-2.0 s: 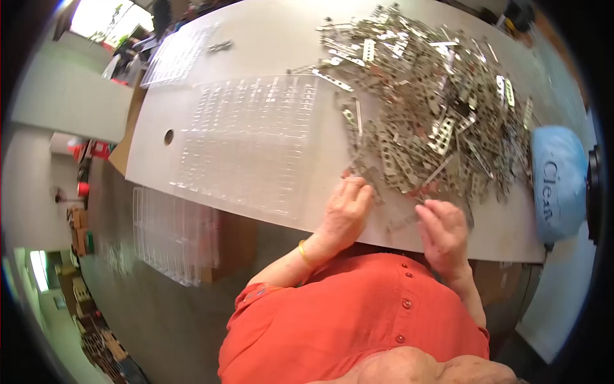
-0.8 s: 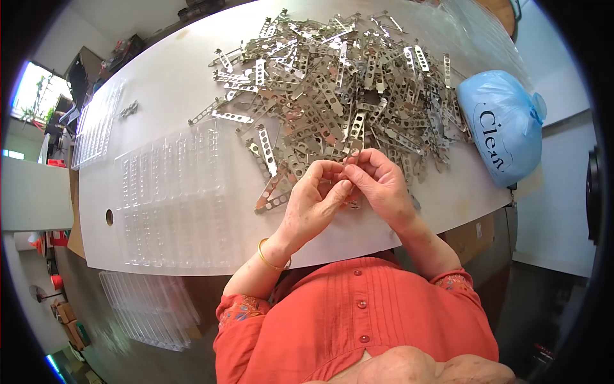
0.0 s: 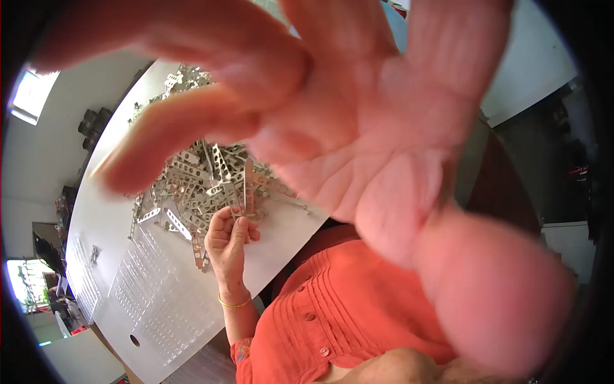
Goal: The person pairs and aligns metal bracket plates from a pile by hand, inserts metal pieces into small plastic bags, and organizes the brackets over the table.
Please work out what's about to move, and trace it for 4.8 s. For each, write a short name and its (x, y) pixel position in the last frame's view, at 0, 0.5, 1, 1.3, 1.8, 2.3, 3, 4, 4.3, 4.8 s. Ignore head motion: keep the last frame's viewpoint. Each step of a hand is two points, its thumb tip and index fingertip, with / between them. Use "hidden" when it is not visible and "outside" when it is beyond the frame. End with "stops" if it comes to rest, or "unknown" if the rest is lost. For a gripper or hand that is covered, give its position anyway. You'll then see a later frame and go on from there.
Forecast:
perforated metal bracket plate: (241, 204) hidden hidden hidden (234, 204) (189, 205) (179, 217) (167, 223) stops
left hand: (245, 217)/(240, 208) (278, 230)/(267, 211) (289, 237)/(284, 226) (292, 224)/(292, 217) (230, 209)/(230, 196) (186, 214)/(188, 201) (176, 220)/(180, 214) (167, 226)/(167, 219) (169, 225)/(172, 221) (173, 225)/(174, 220)

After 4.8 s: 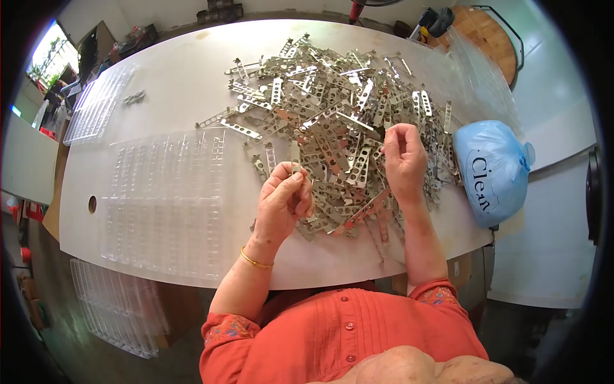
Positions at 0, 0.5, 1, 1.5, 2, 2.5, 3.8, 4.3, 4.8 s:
perforated metal bracket plate: (297, 171) (298, 170) (296, 169) (316, 178) (347, 174) (348, 189) stops
perforated metal bracket plate: hidden hidden hidden (368, 162) (379, 167) hidden (361, 195) (359, 191) (352, 195)
left hand: (298, 176)/(304, 172) (296, 173)/(306, 172) (293, 173)/(304, 173) (309, 177)/(317, 175) (342, 172)/(345, 168) (337, 180)/(341, 175) (344, 186)/(346, 185) (342, 186)/(346, 183) (347, 190)/(351, 188)
right hand: (388, 131)/(389, 134) (355, 139)/(363, 133) (344, 107)/(337, 105) (378, 151)/(372, 158) (384, 174)/(381, 172) unknown

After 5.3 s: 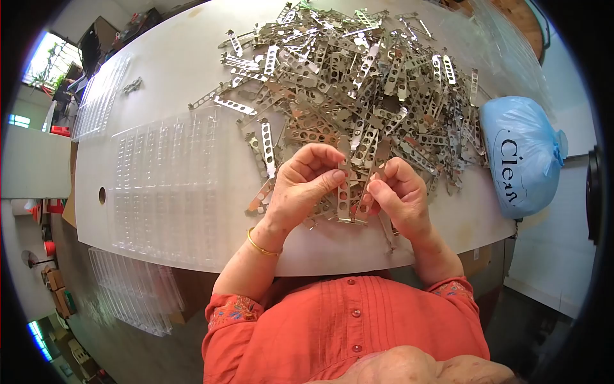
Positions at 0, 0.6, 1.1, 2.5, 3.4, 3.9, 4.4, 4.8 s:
perforated metal bracket plate: (343, 180) (349, 185) (349, 185) (350, 187) (338, 183) (352, 187) (358, 196) (365, 185)
perforated metal bracket plate: (372, 182) (362, 187) (362, 187) (362, 188) (368, 184) (355, 186) (359, 196) (367, 185)
left hand: (341, 175)/(343, 157) (348, 177)/(345, 149) (349, 179)/(345, 149) (348, 180)/(344, 167) (344, 176)/(334, 173) (349, 179)/(345, 174) (356, 191)/(351, 181) (368, 203)/(362, 181)
right hand: (376, 183)/(381, 183) (365, 188)/(370, 184) (365, 188)/(370, 184) (365, 189)/(369, 184) (373, 183)/(376, 180) (360, 188)/(362, 187) (368, 181)/(367, 171) (373, 187)/(376, 175)

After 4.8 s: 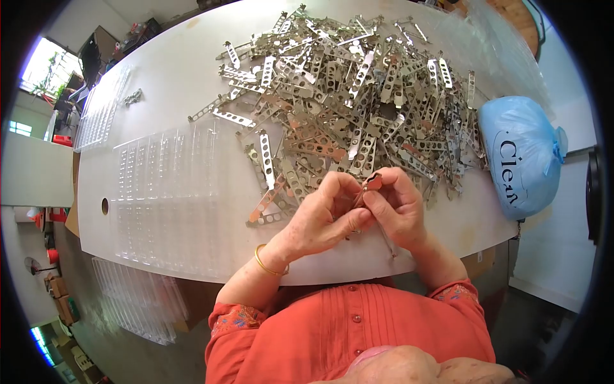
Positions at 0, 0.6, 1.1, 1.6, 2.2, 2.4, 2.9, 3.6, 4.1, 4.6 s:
perforated metal bracket plate: (363, 195) (350, 188) (354, 193) (350, 192) (353, 191) (353, 193) (345, 193) (338, 185) (340, 188) (327, 184)
perforated metal bracket plate: (365, 195) (351, 188) (355, 193) (351, 193) (353, 191) (353, 193) (347, 193) (339, 185) (341, 188) (327, 184)
small clear plastic bag: hidden hidden hidden hidden hidden (562, 182) (446, 204) (358, 220) (362, 232) (372, 206)
left hand: (366, 212)/(360, 190) (352, 196)/(357, 193) (355, 204)/(360, 200) (351, 201)/(356, 199) (355, 201)/(357, 199) (355, 202)/(358, 199) (353, 204)/(356, 193) (351, 195)/(350, 195) (355, 198)/(351, 197) (344, 191)/(343, 186)
right hand: (371, 196)/(373, 185) outside/(467, 373) outside (566, 202)/(566, 198) (559, 170)/(563, 169) (569, 190)/(571, 187) (480, 170)/(485, 175) (380, 184)/(379, 185) (380, 187)/(389, 196) (378, 192)/(386, 182)

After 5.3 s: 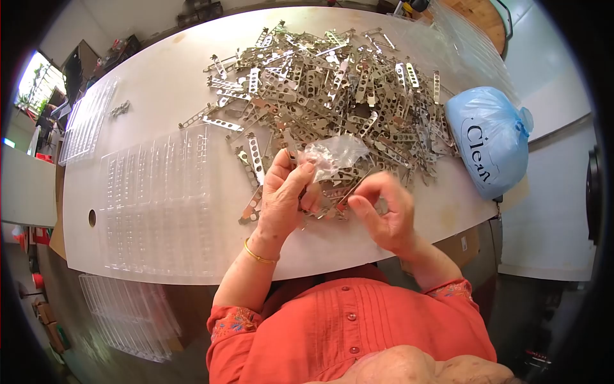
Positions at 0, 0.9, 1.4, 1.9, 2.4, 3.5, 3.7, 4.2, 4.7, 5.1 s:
perforated metal bracket plate: (297, 171) (293, 155) (299, 153) (305, 157) (307, 163) (348, 184) (355, 187) (352, 190) (353, 189) (360, 189)
perforated metal bracket plate: (297, 171) (293, 155) (299, 153) (305, 157) (307, 163) (348, 184) (355, 187) (352, 190) (353, 189) (360, 189)
small clear plastic bag: (333, 156) (359, 158) (370, 161) (374, 160) (389, 151) (390, 154) (387, 164) (384, 174) (375, 178) (376, 185)
left hand: (308, 167)/(310, 158) (306, 159)/(308, 159) (320, 163)/(315, 164) (325, 166)/(318, 167) (321, 164)/(323, 166) (347, 209)/(349, 167) (352, 189)/(344, 172) (339, 202)/(347, 194) (347, 192)/(348, 194) (357, 195)/(358, 196)
right hand: (353, 205)/(359, 189) (417, 148)/(408, 146) (422, 141)/(417, 140) (430, 149)/(412, 138) (394, 151)/(387, 154) (356, 194)/(355, 183) (351, 206)/(349, 195) (359, 203)/(354, 171) (360, 206)/(360, 158) (355, 212)/(348, 165)

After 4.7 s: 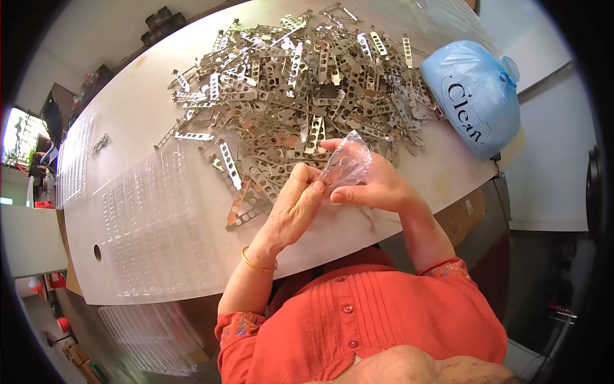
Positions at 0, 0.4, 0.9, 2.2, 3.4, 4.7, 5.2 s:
perforated metal bracket plate: (326, 178) (332, 177) (330, 176) (332, 177) (343, 164) (345, 158) (355, 185)
perforated metal bracket plate: (326, 178) (332, 177) (330, 176) (332, 177) (343, 164) (345, 158) (355, 185)
small clear plastic bag: (347, 161) (349, 169) (345, 172) (336, 175) (342, 176) (341, 169) (355, 193)
left hand: (320, 182)/(322, 184) (329, 184)/(332, 185) (324, 188)/(323, 185) (327, 196)/(324, 192) (324, 184)/(322, 167) (298, 173)/(298, 169) (339, 202)/(335, 191)
right hand: (335, 195)/(327, 144) (332, 201)/(317, 153) (336, 189)/(330, 158) (328, 190)/(329, 175) (364, 158)/(363, 157) (389, 147)/(385, 147) (378, 174)/(379, 172)

